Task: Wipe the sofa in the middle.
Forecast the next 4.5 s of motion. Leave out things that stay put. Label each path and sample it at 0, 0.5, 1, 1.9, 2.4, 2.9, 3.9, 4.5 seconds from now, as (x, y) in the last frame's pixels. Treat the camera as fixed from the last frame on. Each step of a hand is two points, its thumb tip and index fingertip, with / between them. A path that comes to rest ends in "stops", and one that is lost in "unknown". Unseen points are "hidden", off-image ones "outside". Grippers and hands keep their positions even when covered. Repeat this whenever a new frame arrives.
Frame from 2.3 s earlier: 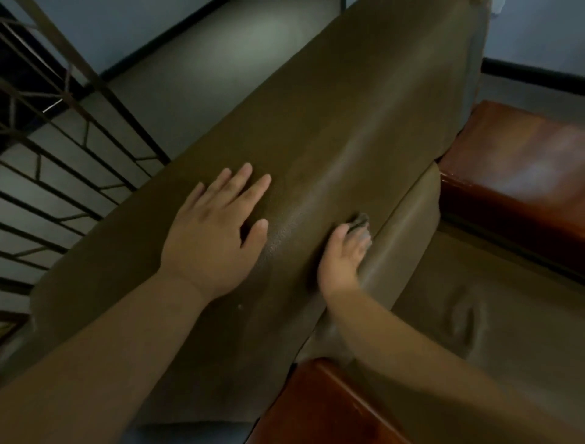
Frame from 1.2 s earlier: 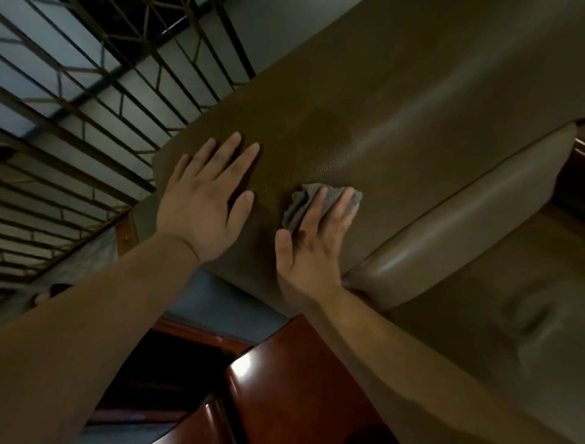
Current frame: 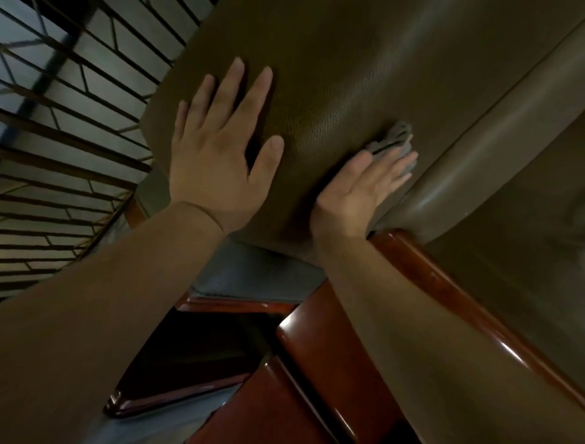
small grey cleaning cloth: (391, 148) (371, 193) (361, 224) (362, 224) (391, 208) (402, 215) (412, 199) (507, 102)
left hand: (276, 132)/(261, 73) (302, 182)/(300, 97) (300, 184)/(309, 102) (300, 184)/(308, 101) (300, 183)/(306, 101) (301, 184)/(307, 104) (450, 108)/(497, 35) (447, 104)/(492, 38)
right hand: (361, 157)/(398, 143) (342, 201)/(379, 192) (337, 222)/(377, 214) (335, 227)/(375, 208) (363, 220)/(404, 193) (375, 231)/(405, 202) (399, 216)/(425, 178) (482, 99)/(517, 86)

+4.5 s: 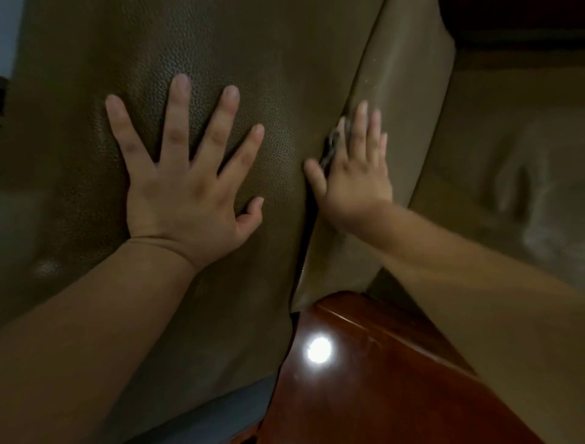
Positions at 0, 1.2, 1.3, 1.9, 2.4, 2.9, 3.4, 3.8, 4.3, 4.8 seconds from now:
small grey cleaning cloth: (338, 145) (357, 248) (366, 232) (401, 206) (419, 150) (417, 153) (411, 90) (408, 44) (382, 82) (393, 67)
left hand: (256, 196)/(253, 125) (280, 188)/(269, 119) (282, 189)/(273, 120) (366, 217)/(353, 144) (374, 204)/(365, 143) (372, 207)/(374, 151) (371, 210)/(373, 152) (373, 209)/(371, 153) (371, 211)/(369, 161) (373, 210)/(371, 158)
right hand: (307, 159)/(345, 122) (336, 251)/(370, 234) (349, 228)/(382, 225) (379, 203)/(405, 190) (402, 162)/(418, 146) (406, 153)/(422, 132) (410, 87)/(419, 64) (392, 57)/(403, 22) (362, 99)/(369, 54) (369, 88)/(378, 44)

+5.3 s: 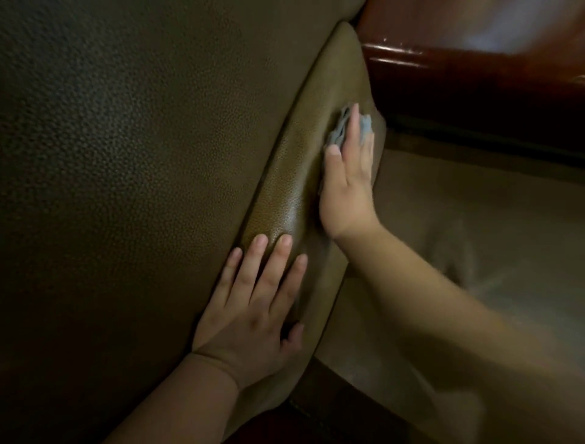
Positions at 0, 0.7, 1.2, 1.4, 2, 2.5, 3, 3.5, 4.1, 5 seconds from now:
small grey cleaning cloth: (349, 131) (391, 129) (379, 179) (337, 231) (341, 92) (315, 68) (381, 103) (349, 239) (343, 275) hidden
left hand: (291, 316)/(295, 247) (293, 312)/(295, 245) (294, 310)/(295, 244) (294, 311)/(297, 245) (293, 312)/(294, 249) (294, 312)/(295, 250) (296, 311)/(297, 250) (297, 308)/(299, 249) (296, 309)/(297, 252) outside
right hand: (332, 141)/(354, 103) (381, 127)/(388, 121) (361, 170)/(376, 159) (310, 252)/(338, 212) (334, 105)/(341, 70) (318, 75)/(318, 56) (373, 104)/(382, 95) (329, 252)/(351, 222) (333, 299)/(338, 257) unknown

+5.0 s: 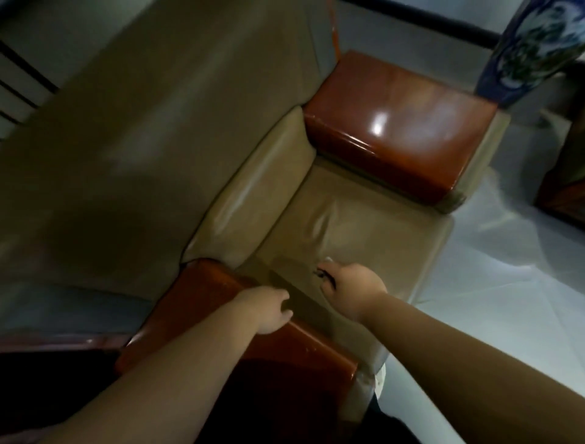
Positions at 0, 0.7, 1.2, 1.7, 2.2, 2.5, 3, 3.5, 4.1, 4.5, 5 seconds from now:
small grey cleaning cloth: (324, 276) (342, 298) (382, 333) outside outside outside outside outside outside outside outside
left hand: (293, 306)/(286, 289) (294, 336)/(275, 308) (328, 375)/(305, 340) outside/(495, 408) outside outside outside outside outside outside outside
right hand: (322, 277)/(318, 268) (333, 301)/(335, 295) (375, 340)/(371, 327) outside outside outside unknown

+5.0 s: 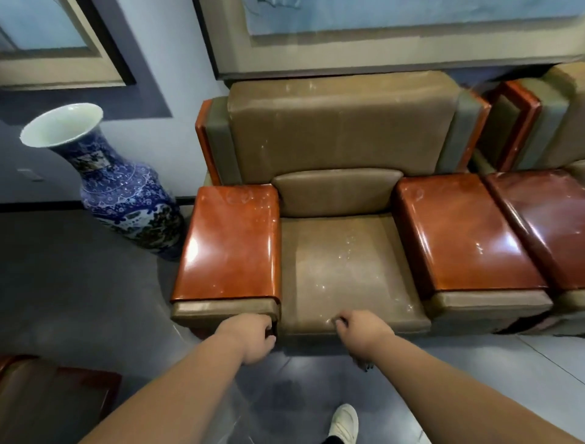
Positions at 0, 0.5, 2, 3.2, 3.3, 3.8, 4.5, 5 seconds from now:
small grey cleaning cloth: (362, 361) (321, 298) (308, 283) (306, 301) (340, 288) (334, 268) (299, 267) (323, 255)
left hand: (276, 336)/(269, 334) (279, 292)/(276, 287) (280, 289)/(280, 283) (280, 288)/(280, 284) (280, 288)/(281, 284) (279, 288)/(281, 280) (275, 271)/(266, 249) (274, 272)/(266, 251)
right hand: (338, 318)/(338, 326) (319, 294)/(324, 287) (302, 289)/(307, 279) (302, 313)/(302, 298) (330, 291)/(339, 280) (322, 268)/(333, 259) (298, 272)/(296, 261) (313, 260)/(321, 250)

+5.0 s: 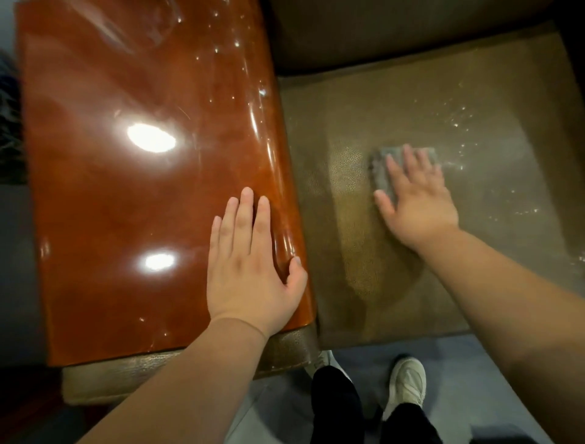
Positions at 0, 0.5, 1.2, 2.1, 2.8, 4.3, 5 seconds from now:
small grey cleaning cloth: (402, 171) (426, 198) (427, 293) (513, 284) outside (441, 180) (559, 109)
left hand: (292, 253)/(258, 197) (294, 252)/(261, 196) (290, 249)/(262, 199) (442, 248)/(419, 207) (444, 248)/(416, 208) (407, 185)/(389, 146) (406, 183)/(386, 146)
right hand: (379, 190)/(391, 156) (410, 217)/(413, 180) (421, 322)/(413, 282) (510, 316)/(505, 273) (580, 244)/outside (438, 207)/(429, 172) (536, 121)/(554, 98)

